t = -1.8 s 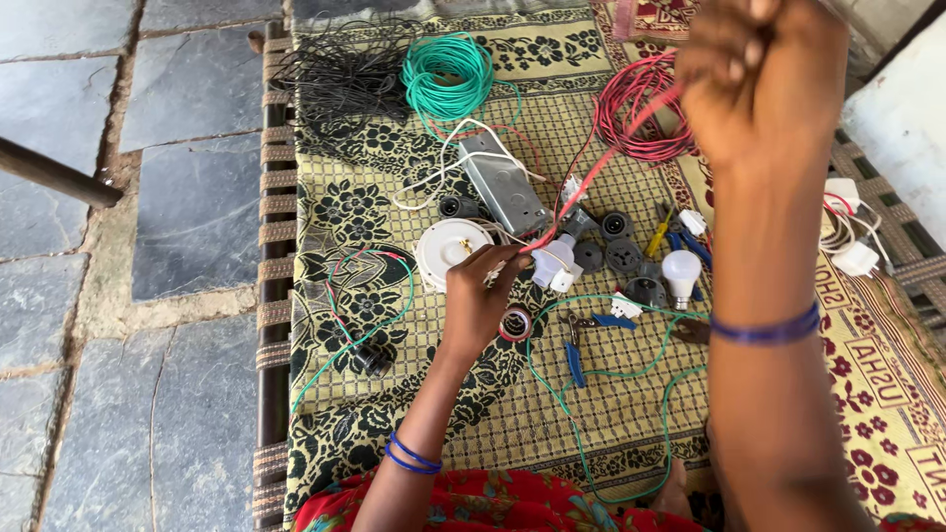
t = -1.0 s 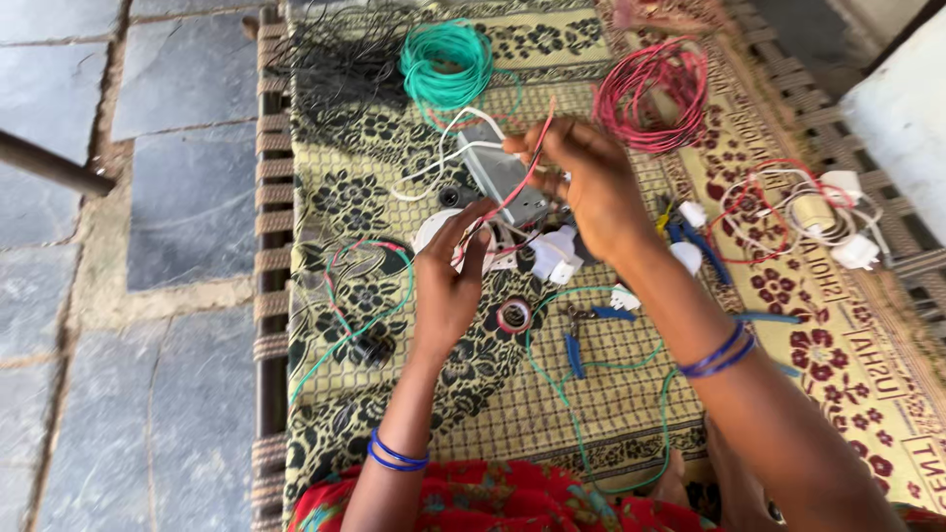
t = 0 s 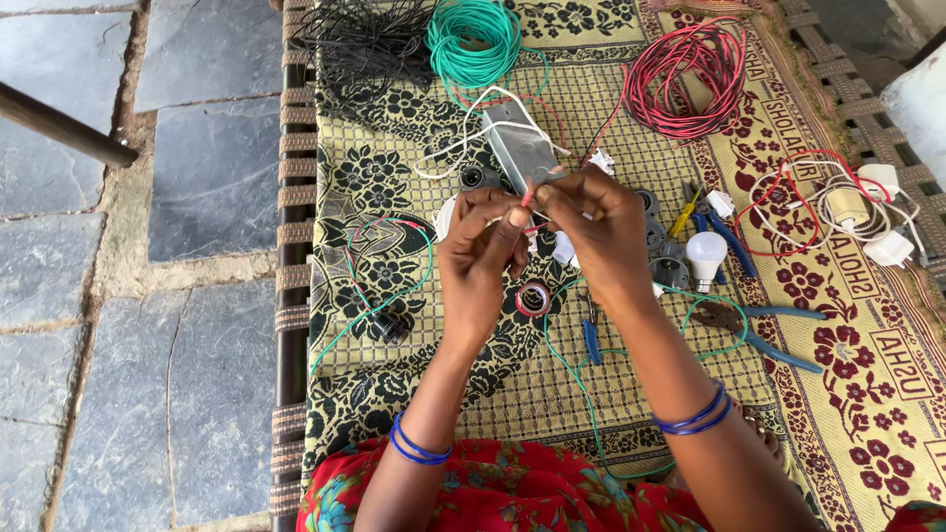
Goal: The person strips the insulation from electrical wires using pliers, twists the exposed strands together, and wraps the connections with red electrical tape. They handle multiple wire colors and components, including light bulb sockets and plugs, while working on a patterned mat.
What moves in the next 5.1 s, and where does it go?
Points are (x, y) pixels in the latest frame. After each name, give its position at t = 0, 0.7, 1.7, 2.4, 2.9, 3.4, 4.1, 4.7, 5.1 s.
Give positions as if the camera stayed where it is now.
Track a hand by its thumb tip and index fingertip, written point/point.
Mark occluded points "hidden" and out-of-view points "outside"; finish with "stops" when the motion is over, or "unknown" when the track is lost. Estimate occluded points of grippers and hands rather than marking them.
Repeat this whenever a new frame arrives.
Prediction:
red and black twisted wire coil: (684, 81) (690, 80) (739, 27) outside (595, 83) (665, 33) (663, 76) (676, 57) (662, 64)
left hand: (517, 215)/(527, 207) (529, 232)/(520, 209) (569, 66)/(563, 53) (583, 93)/(585, 88) unknown
right hand: (547, 195)/(545, 195) (546, 215)/(551, 208) (613, 12)/outside (634, 300)/(644, 280) (687, 147)/(684, 126) (704, 99)/(702, 110) (719, 69)/(714, 68) (748, 62)/(740, 66) (723, 75)/(718, 79)

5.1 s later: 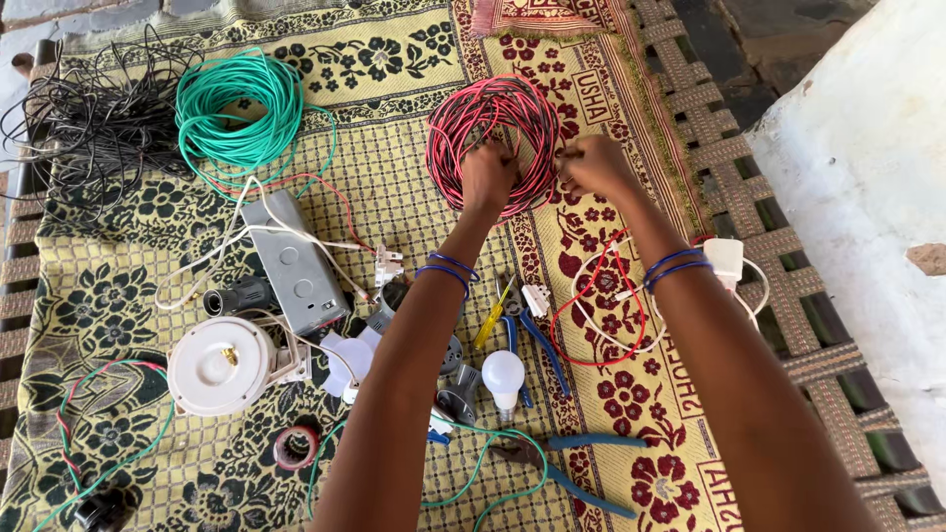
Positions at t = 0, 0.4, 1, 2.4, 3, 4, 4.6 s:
red and black twisted wire coil: (492, 148) (491, 143) (470, 143) (504, 146) (509, 166) (500, 179) (426, 274)
left hand: (511, 157)/(511, 162) (484, 163)/(487, 166) (510, 168)/(508, 165) (509, 186)/(509, 179) (444, 194)/(446, 175) outside (319, 274)/(340, 246)
right hand: (565, 160)/(564, 161) (564, 168)/(554, 170) (536, 151)/(524, 140) (554, 183)/(546, 170) (547, 181)/(568, 192) (505, 266)/(499, 215) (415, 297)/(378, 254)

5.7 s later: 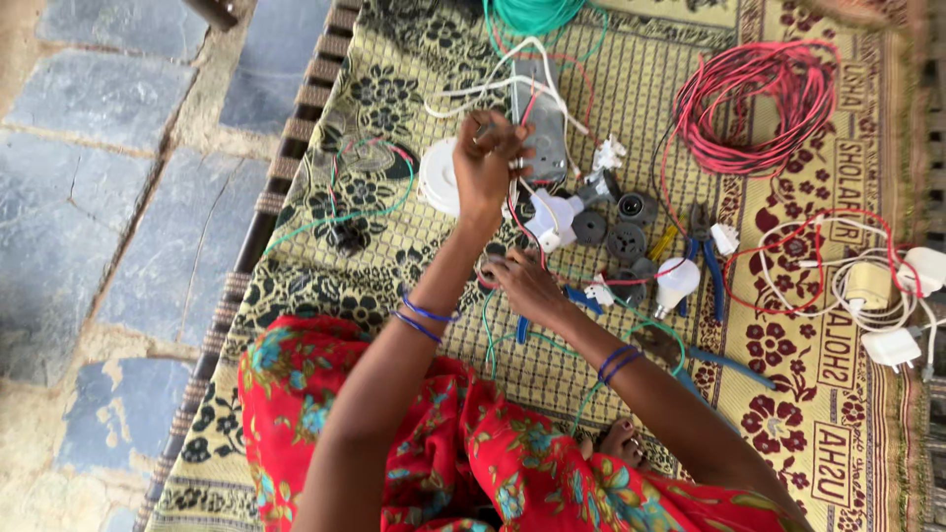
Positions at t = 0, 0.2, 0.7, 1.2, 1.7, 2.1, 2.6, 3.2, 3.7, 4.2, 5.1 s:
red and black twisted wire coil: (754, 108) (756, 103) (788, 94) (813, 93) stops
red electrical tape roll: (491, 272) (498, 277) (647, 223) (666, 250) (670, 252) (670, 266) (670, 266) (665, 275) (674, 301) (615, 283) (672, 313)
left hand: (520, 135)/(516, 126) (535, 146)/(548, 133) (663, 234)/(678, 200) (686, 235)/(707, 217) (704, 219)/(707, 206) (713, 240)/(719, 220) (707, 254)/(727, 228) (697, 244)/(709, 229) (689, 235)/(689, 221) (694, 236)/(697, 226) (705, 237)/(709, 230)
right hand: (506, 287)/(488, 273) (509, 278)/(504, 268) (665, 242)/(683, 203) (700, 259)/(723, 219) (709, 278)/(735, 235) (712, 282)/(732, 245) (701, 277)/(730, 249) (696, 291)/(730, 248) (728, 299)/(732, 251) (695, 298)/(703, 287) (732, 294)/(711, 257)

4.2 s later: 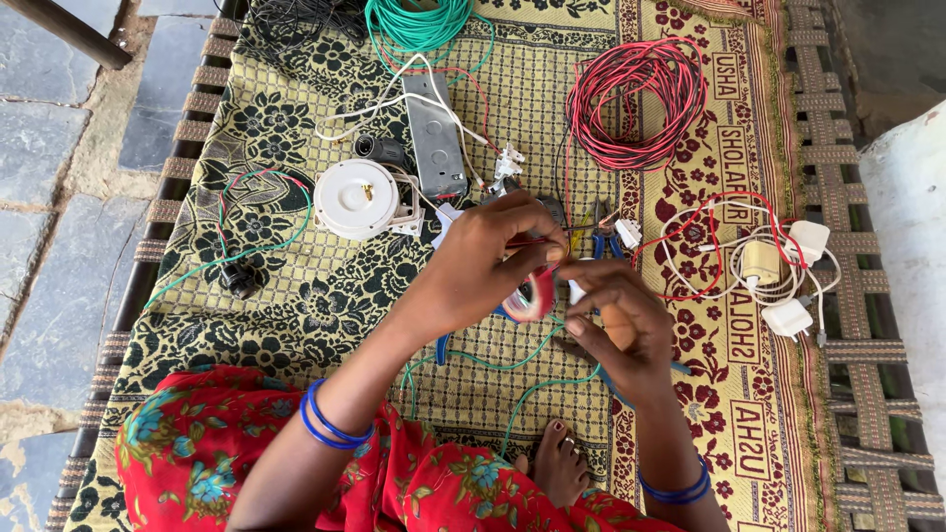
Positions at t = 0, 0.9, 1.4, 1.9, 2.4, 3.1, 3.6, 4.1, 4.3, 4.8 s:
red electrical tape roll: (529, 296) (584, 320) (583, 313) (576, 302) (563, 310) (568, 311) (578, 311) (583, 316) stops
left hand: (550, 256)/(551, 246) (559, 256)/(562, 248) (562, 244)/(564, 245) (543, 247)/(586, 226) (560, 286)/(610, 253) (550, 271)/(592, 229) (564, 281)/(566, 254) (544, 290)/(574, 282) (564, 287)/(567, 273) (559, 273)/(567, 257)
right hand: (568, 317)/(573, 304) (600, 309)/(580, 271) (597, 295)/(578, 251) (587, 285)/(571, 247) (574, 297)/(565, 252) (579, 303)/(611, 234) (616, 267)/(604, 257) (627, 272)/(611, 262) (627, 276)/(613, 273) (591, 303)/(572, 282)

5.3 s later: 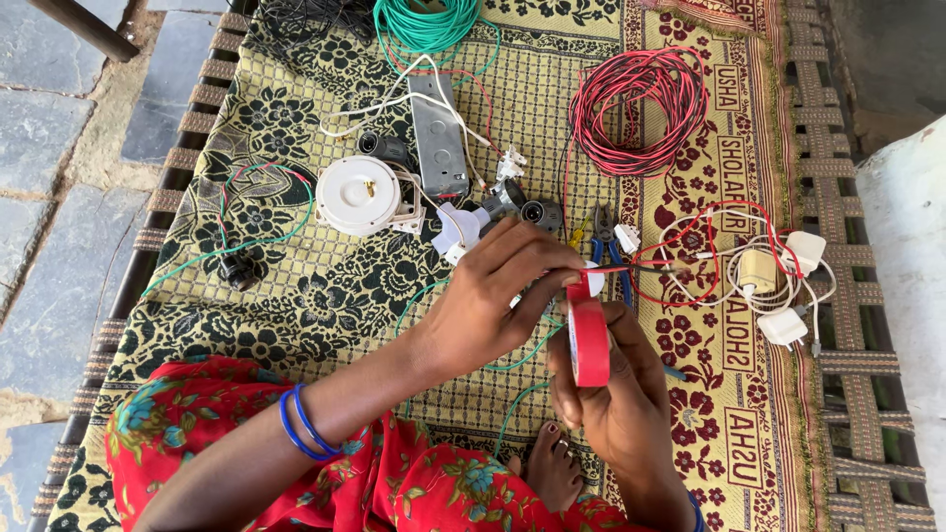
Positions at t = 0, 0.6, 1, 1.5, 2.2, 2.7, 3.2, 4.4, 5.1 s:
red and black twisted wire coil: (639, 111) (636, 111) (636, 114) (633, 110) (620, 109) (623, 109) (626, 111) (612, 136) (625, 129)
red electrical tape roll: (588, 341) (544, 241) (551, 231) (557, 260) (515, 295) (507, 319) (501, 321) (492, 286) (490, 256)
left hand: (556, 284)/(569, 269) (548, 305)/(560, 276) (535, 263)/(550, 277) (513, 263)/(549, 250) (527, 297)/(528, 274) (519, 320)/(515, 291) (507, 323)/(518, 274) (494, 294)/(516, 233) (519, 247)/(526, 251)
right hand: (605, 337)/(581, 320) (612, 327)/(550, 279) (616, 290)/(607, 294) (607, 271)/(598, 271) (578, 275)/(562, 279) (555, 283)/(545, 282) (532, 274)/(534, 265) (596, 238)/(592, 237) (431, 348)/(473, 297)

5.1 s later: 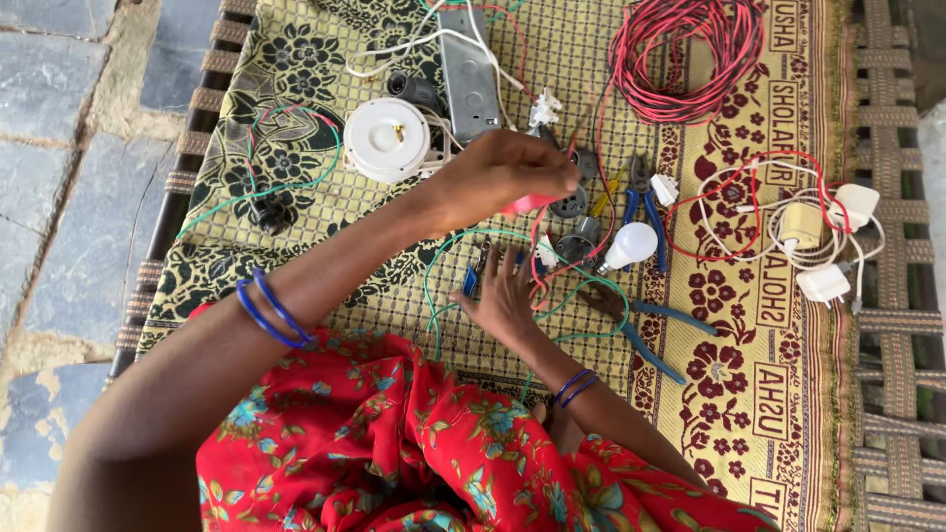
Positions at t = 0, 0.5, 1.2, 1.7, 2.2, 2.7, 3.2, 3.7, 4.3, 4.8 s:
red and black twisted wire coil: (686, 55) (700, 39) (708, 22) (707, 28) (711, 29) (714, 32) (726, 37) (726, 42) (723, 36) (718, 43)
red electrical tape roll: (525, 198) (511, 198) (538, 233) (537, 269) (565, 265) (597, 309) (629, 328) (632, 344) (638, 360) (654, 356)
yellow screwdriver: (603, 198) (603, 198) (670, 176) (718, 160) (916, 260) (701, 322) (708, 334) (705, 349) (711, 350) (718, 366)
left hand: (557, 188)/(562, 195) (528, 190)/(569, 181) (557, 214)/(624, 171) (571, 272)/(629, 192) (603, 296)/(653, 209) (628, 334)/(694, 243) (645, 355)/(707, 256) (663, 362)/(711, 269) (659, 378)/(724, 297) (684, 387)/(737, 285)
right hand: (453, 298)/(497, 248) (625, 196)/(616, 179) (602, 210)/(593, 199) (714, 186)/(734, 160) outside outside/(844, 456) (934, 479)/(836, 446) (854, 509)/(772, 480) (838, 476)/(773, 461) outside/(848, 475)

